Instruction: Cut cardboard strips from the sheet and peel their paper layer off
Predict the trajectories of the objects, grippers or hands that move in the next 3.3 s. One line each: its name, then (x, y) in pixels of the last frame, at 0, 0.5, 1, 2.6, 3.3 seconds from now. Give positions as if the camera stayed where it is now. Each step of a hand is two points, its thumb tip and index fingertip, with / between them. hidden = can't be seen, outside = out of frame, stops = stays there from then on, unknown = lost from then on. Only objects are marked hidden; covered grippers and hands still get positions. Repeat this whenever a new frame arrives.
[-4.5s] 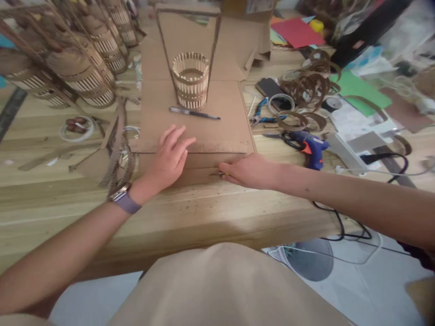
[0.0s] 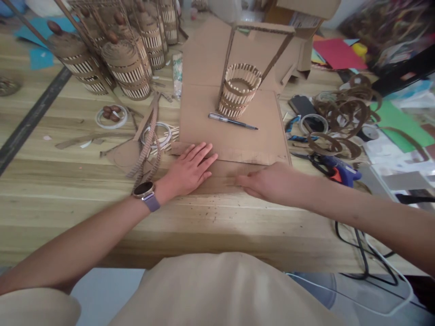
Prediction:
right hand: (246, 186)/(235, 182) (233, 185)/(220, 184) (255, 187)/(237, 183) (223, 180)/(208, 179) unknown

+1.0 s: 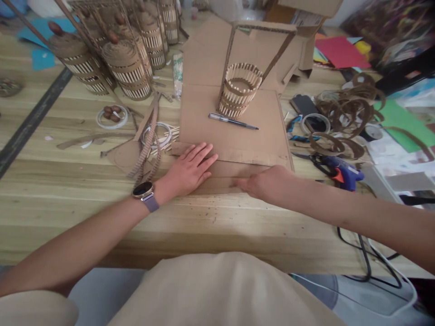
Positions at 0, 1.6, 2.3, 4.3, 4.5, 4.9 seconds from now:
black and yellow utility knife: hidden hidden hidden hidden (270, 180) (245, 183)
left hand: (210, 173)/(216, 156) (211, 168)/(216, 156) (212, 168)/(216, 156) (219, 170)/(224, 159) stops
right hand: (255, 187)/(237, 183) (223, 180)/(208, 179) unknown

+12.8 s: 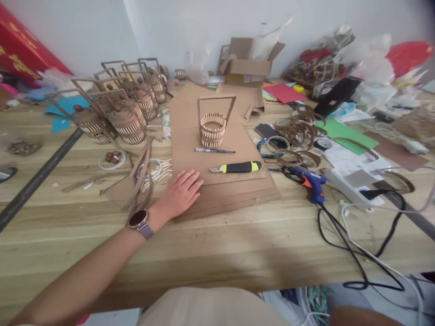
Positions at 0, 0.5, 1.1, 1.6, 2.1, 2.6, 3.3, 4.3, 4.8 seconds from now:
left hand: (198, 192)/(201, 182) (204, 213)/(205, 201) (197, 213)/(208, 207) (192, 211)/(189, 206) (183, 203)/(186, 207) (184, 202)/(186, 207) (197, 213)/(187, 208) (195, 206)/(187, 209) (183, 211)/(198, 204)

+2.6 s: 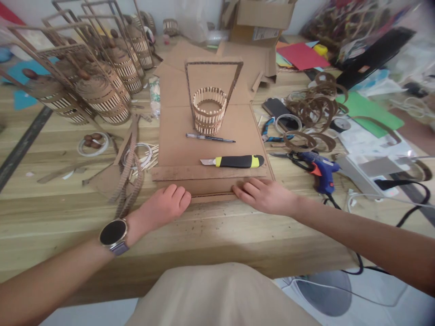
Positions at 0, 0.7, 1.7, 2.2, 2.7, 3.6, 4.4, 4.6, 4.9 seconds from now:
black and yellow utility knife: (234, 162) (234, 162) (234, 162) (234, 162) (234, 162) (251, 161) (339, 222) (341, 231) (323, 216)
left hand: (178, 194)/(181, 198) (192, 205)/(182, 199) (191, 198)/(182, 200) (177, 205)/(194, 196) (174, 218)/(191, 205) (177, 219)/(193, 204) (174, 216)/(191, 204) (169, 216)/(188, 205) (174, 213)/(187, 209)
right hand: (248, 191)/(237, 189) (260, 191)/(252, 187) (257, 198)/(246, 187) (259, 197)/(243, 188) (265, 211)/(245, 197) (257, 168)/(247, 164) (326, 210)/(322, 225) (323, 223)/(318, 219) (314, 224)/(306, 203)

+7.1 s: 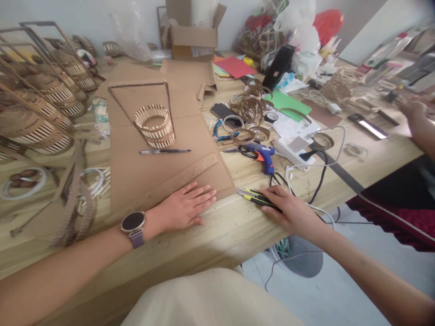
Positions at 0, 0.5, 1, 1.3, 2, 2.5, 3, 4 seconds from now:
black and yellow utility knife: (262, 200) (260, 200) (257, 202) (255, 204) (250, 208) (249, 206) (247, 212) (243, 215)
left hand: (206, 224)/(216, 200) (208, 220)/(217, 197) (211, 217)/(218, 194) (211, 218)/(218, 194) (206, 212)/(216, 193) (197, 204)/(208, 195) stops
right hand: (264, 205)/(255, 194) (259, 204)/(252, 193) (259, 208)/(253, 195) (257, 211)/(252, 199) (249, 213)/(245, 199) (247, 210)/(243, 196) (245, 215)/(240, 202) (239, 220)/(235, 204)

